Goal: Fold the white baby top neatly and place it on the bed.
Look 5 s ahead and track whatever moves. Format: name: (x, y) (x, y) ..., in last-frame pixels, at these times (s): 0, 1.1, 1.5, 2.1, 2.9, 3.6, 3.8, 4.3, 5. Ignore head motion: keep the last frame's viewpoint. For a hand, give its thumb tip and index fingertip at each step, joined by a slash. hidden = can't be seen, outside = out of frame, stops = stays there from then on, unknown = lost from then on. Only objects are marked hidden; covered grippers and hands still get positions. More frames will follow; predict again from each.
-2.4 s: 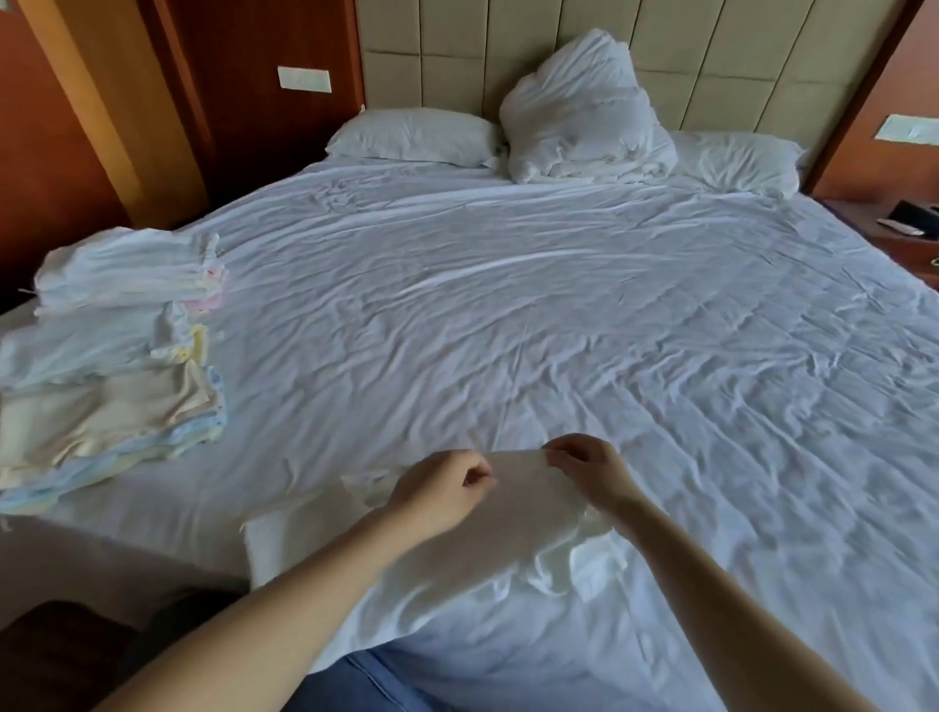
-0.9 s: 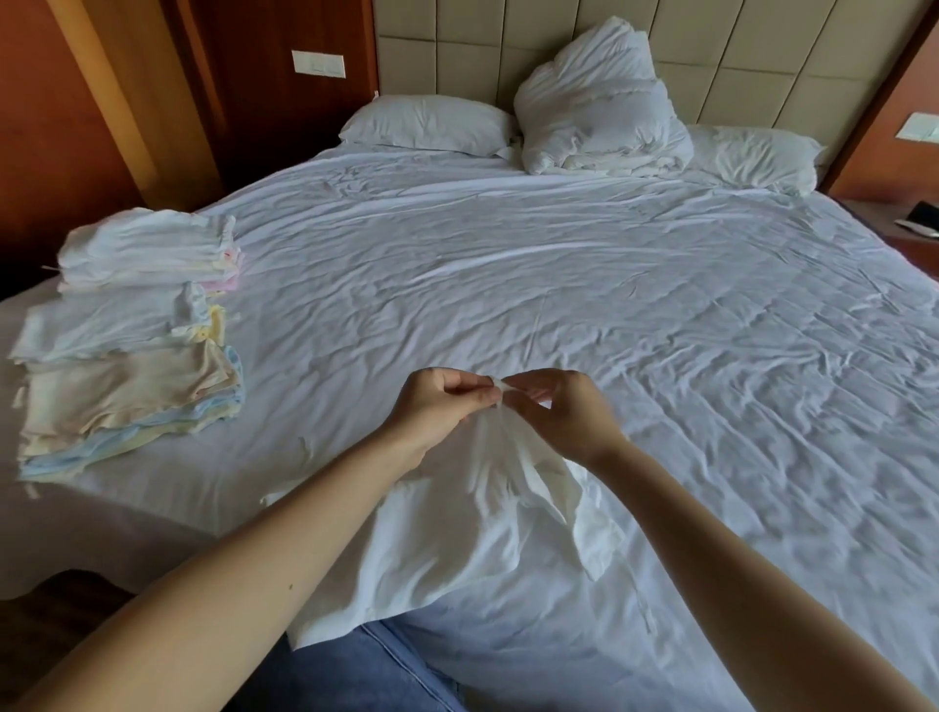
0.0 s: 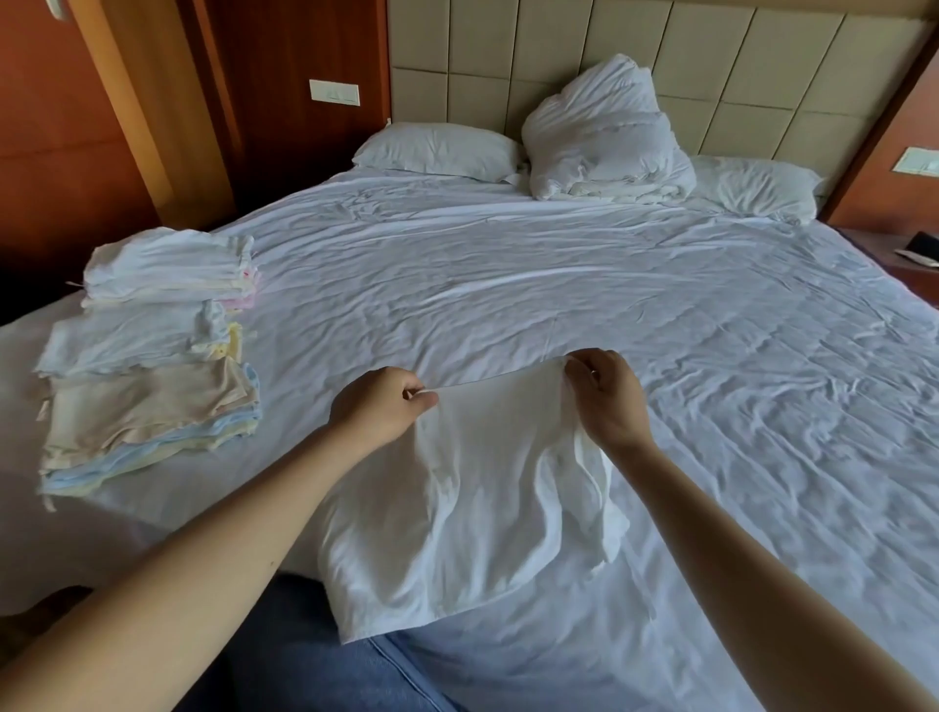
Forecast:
white baby top: (469, 492) (513, 372) (522, 314) (514, 322) (496, 459) (509, 437) (509, 436) (515, 414) (521, 416)
left hand: (434, 390)/(410, 412) (457, 282)/(458, 288) (484, 157)/(468, 187) (426, 209)/(415, 235) (436, 331)/(424, 340) (472, 358)/(463, 362) (471, 363)/(465, 357) (543, 455)/(534, 424) (529, 447)/(526, 439)
right hand: (573, 365)/(563, 378) (604, 285)/(603, 295) (633, 215)/(629, 219) (634, 222)/(632, 225) (571, 355)/(574, 358) (564, 364)/(565, 367) (565, 368)/(565, 367) (584, 427)/(607, 403) (565, 415)/(580, 384)

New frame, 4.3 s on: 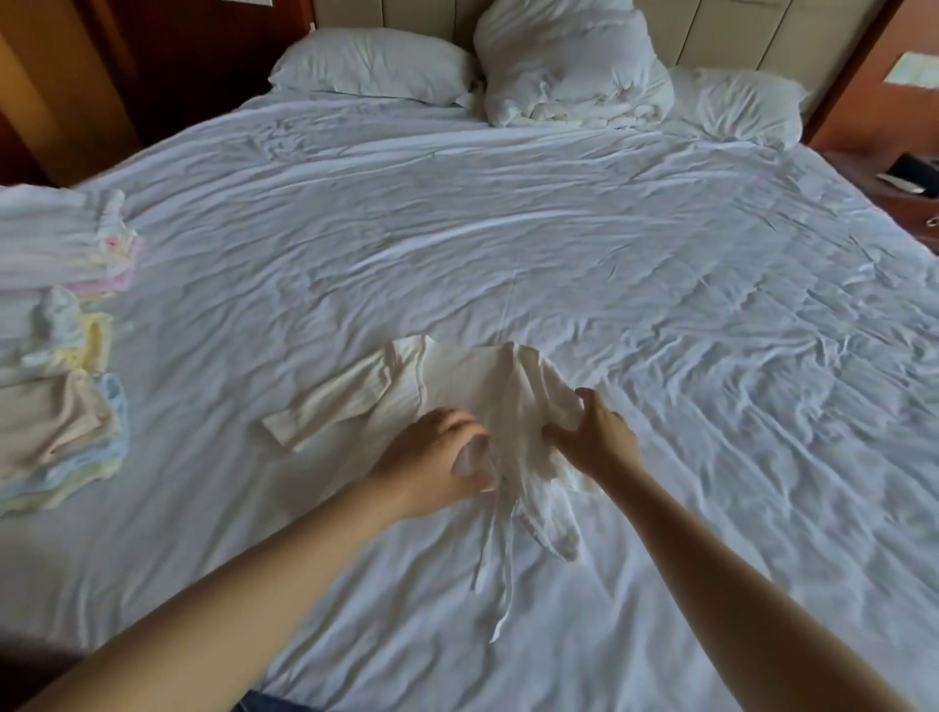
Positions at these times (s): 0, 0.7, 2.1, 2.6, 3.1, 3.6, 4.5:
white baby top: (462, 418) (469, 425) (449, 422) (443, 431) (431, 428) (420, 445) (454, 434)
left hand: (495, 477)/(486, 430) (478, 468)/(475, 456) (412, 428)/(423, 425) (404, 504)/(377, 470) (354, 478)/(350, 470) (362, 501)/(348, 473) (460, 480)/(457, 472)
right hand: (547, 429)/(575, 394) (524, 418)/(542, 375) (486, 372)/(499, 360) (462, 502)/(474, 446) (490, 464)/(471, 446) (471, 488)/(468, 463) (609, 439)/(606, 420)

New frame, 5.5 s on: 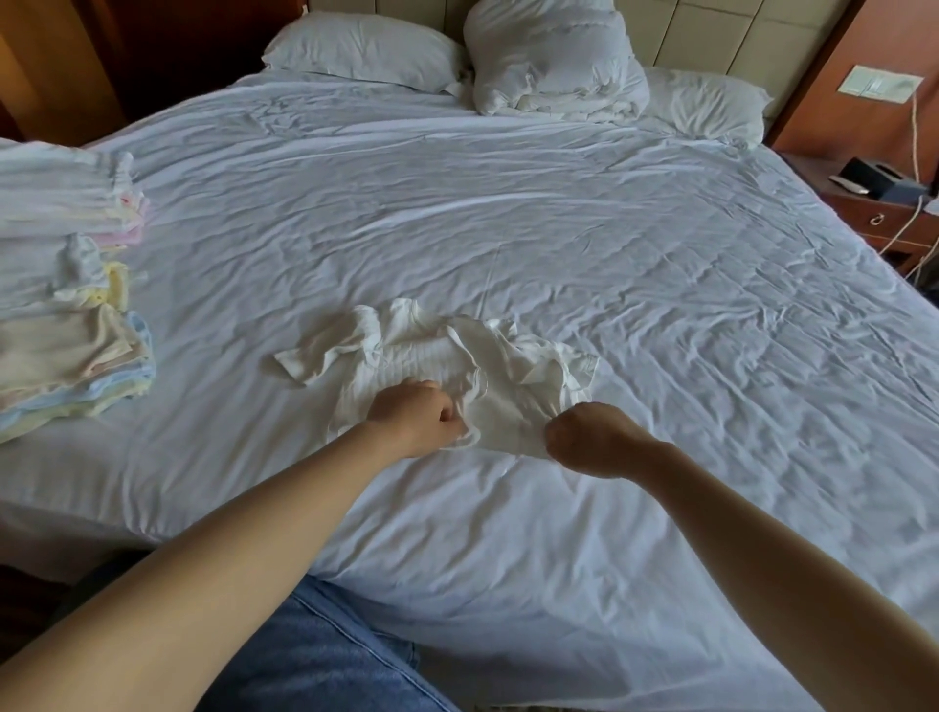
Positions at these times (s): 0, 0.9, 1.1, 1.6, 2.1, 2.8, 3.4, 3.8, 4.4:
white baby top: (448, 379) (436, 394) (435, 398) (436, 397) (443, 379) (445, 383) (452, 374) stops
left hand: (463, 419)/(433, 433) (407, 313)/(427, 305) (411, 309)/(414, 306) (402, 300)/(403, 298) (433, 376)/(439, 363) (441, 420)/(445, 380) (480, 415)/(493, 406) (498, 389)/(508, 395) (469, 398)/(467, 393)
right hand: (553, 437)/(563, 451) (459, 314)/(446, 324) (470, 326)/(459, 332) (449, 338)/(450, 337) (459, 360)/(467, 365) (485, 369)/(497, 356) (535, 385)/(528, 359) (526, 351)/(531, 364) (476, 359)/(454, 359)

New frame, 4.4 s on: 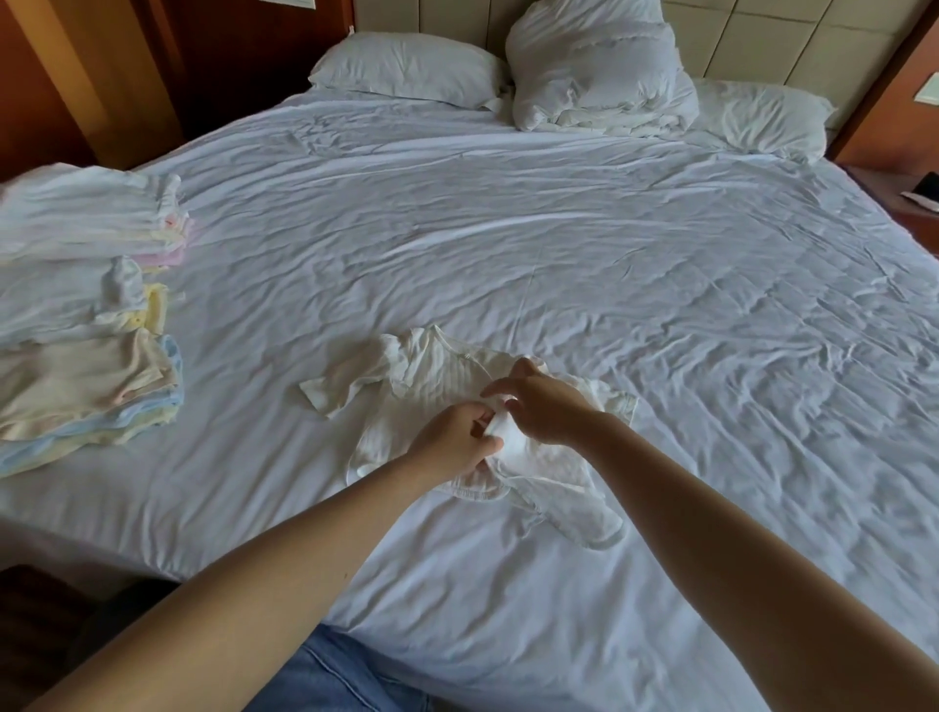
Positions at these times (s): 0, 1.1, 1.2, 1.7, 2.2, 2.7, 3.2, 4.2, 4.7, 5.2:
white baby top: (472, 414) (450, 412) (449, 412) (457, 418) (455, 414) (461, 418) (463, 417) (467, 417) stops
left hand: (495, 442)/(493, 438) (414, 390)/(404, 382) (420, 399)/(407, 372) (412, 421)/(429, 394) (508, 393)/(513, 384) (537, 350)/(524, 344) (531, 333)/(537, 331) (570, 472)/(540, 438) (539, 492)/(527, 491) (496, 451)/(493, 444)
right hand: (505, 399)/(482, 396) (485, 333)/(478, 338) (486, 331)/(478, 337) (531, 345)/(525, 338) (554, 395)/(557, 387) (585, 396)/(599, 401) (618, 381)/(617, 397) (649, 444)/(665, 431) (693, 406)/(683, 395) (558, 417)/(545, 396)

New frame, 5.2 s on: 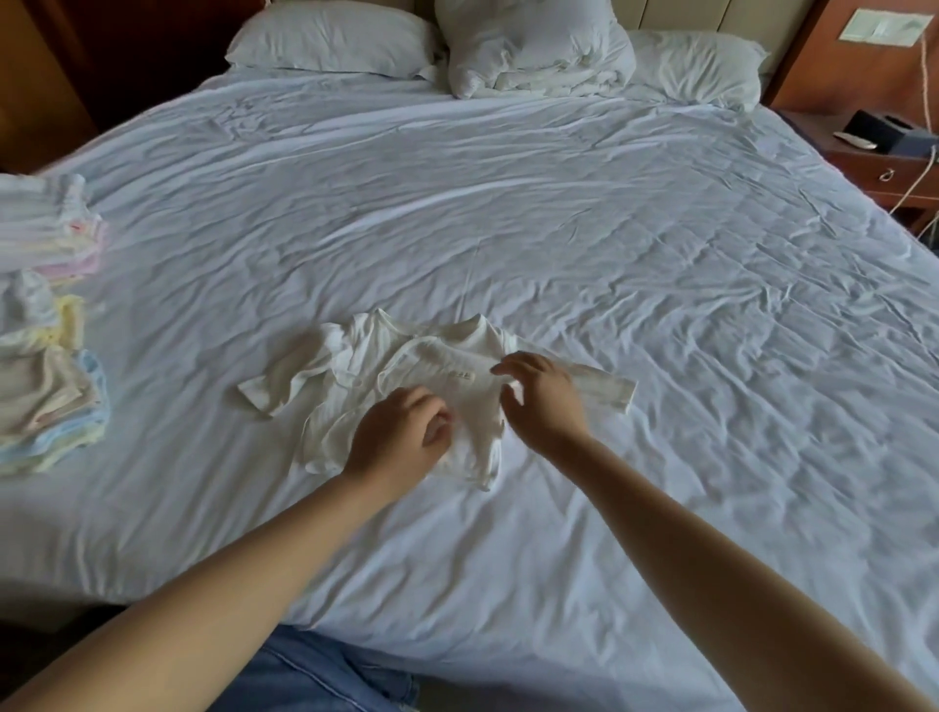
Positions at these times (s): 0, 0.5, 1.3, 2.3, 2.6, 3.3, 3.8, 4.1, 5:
left hand: (446, 429)/(443, 422) (388, 409)/(396, 400) (213, 337)/(207, 335) (290, 290)/(294, 273) (389, 307)/(396, 292) (383, 345)/(402, 332) (384, 355)/(358, 324) (427, 370)/(406, 330) (541, 413)/(533, 376)
right hand: (506, 388)/(493, 368) (441, 411)/(447, 375) (345, 359)/(344, 328) (387, 353)/(371, 333) (458, 374)/(452, 348) (444, 345)/(442, 321) (421, 375)/(429, 338) (499, 357)/(489, 341) (598, 380)/(604, 377)

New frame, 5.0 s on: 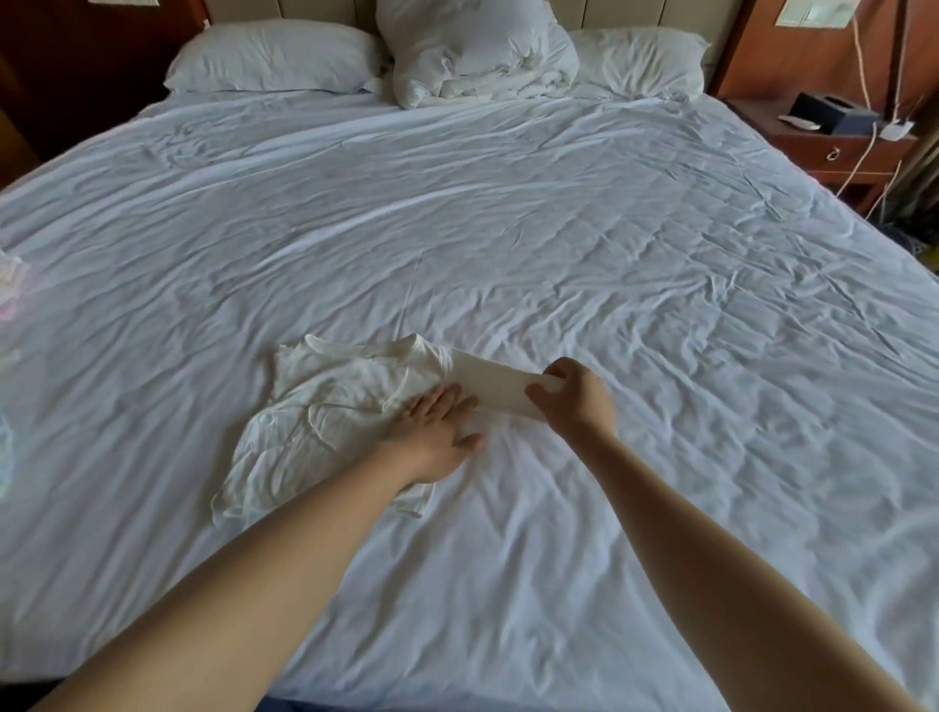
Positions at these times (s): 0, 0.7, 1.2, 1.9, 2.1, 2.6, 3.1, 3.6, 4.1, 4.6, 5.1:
white baby top: (349, 429) (354, 428) (358, 435) (352, 439) (357, 440) (343, 408) (330, 443) (321, 450) (341, 449) stops
left hand: (479, 428)/(472, 390) (320, 352)/(326, 335) (334, 383)/(349, 361) (325, 369)/(296, 320) (326, 368)/(309, 342) (295, 334)/(271, 330) (249, 461)/(254, 453) (243, 490)/(261, 482) (315, 448)/(318, 407) (316, 448)/(305, 404) (267, 441)/(280, 416)
right hand: (534, 388)/(541, 385) (387, 307)/(364, 322) (391, 385)/(386, 362) (383, 373)/(409, 312) (393, 376)/(416, 349) (393, 324)/(398, 316) (413, 430)/(397, 429) (373, 470)/(389, 469) (354, 443)/(368, 398) (356, 441)/(377, 395) (405, 435)/(412, 386)

